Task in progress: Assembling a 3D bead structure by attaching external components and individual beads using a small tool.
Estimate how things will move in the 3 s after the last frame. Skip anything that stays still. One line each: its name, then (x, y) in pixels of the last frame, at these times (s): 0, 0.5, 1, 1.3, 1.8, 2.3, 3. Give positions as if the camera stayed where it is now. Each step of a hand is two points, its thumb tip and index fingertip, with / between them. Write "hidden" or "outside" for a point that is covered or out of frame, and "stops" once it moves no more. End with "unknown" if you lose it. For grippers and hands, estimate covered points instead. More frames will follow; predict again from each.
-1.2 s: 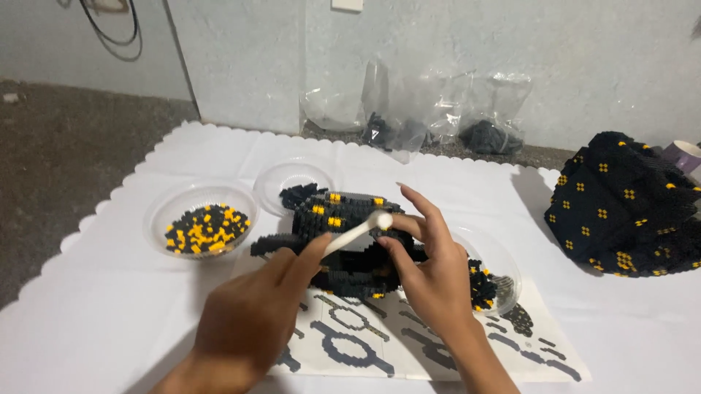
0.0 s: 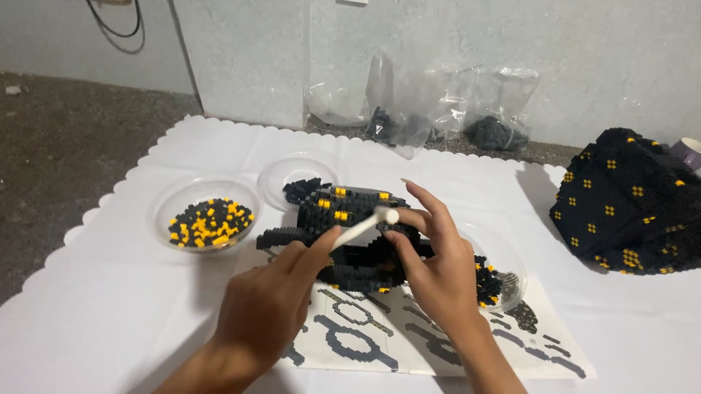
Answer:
small white plastic hammer tool: (355, 231) (214, 278) (188, 306) (170, 324) (170, 324) hidden hidden
left hand: (303, 271)/(333, 229) (182, 301)/(195, 283) (279, 230)/(274, 188) (298, 231)/(312, 218) (305, 249)/(313, 220) (306, 246)/(310, 223) (306, 240)/(309, 223)
right hand: (392, 231)/(409, 184) (398, 229)/(386, 209) (382, 232)/(382, 217) (383, 233)/(384, 222) (396, 227)/(394, 216) (450, 240)/(447, 213) (506, 214)/(504, 206)

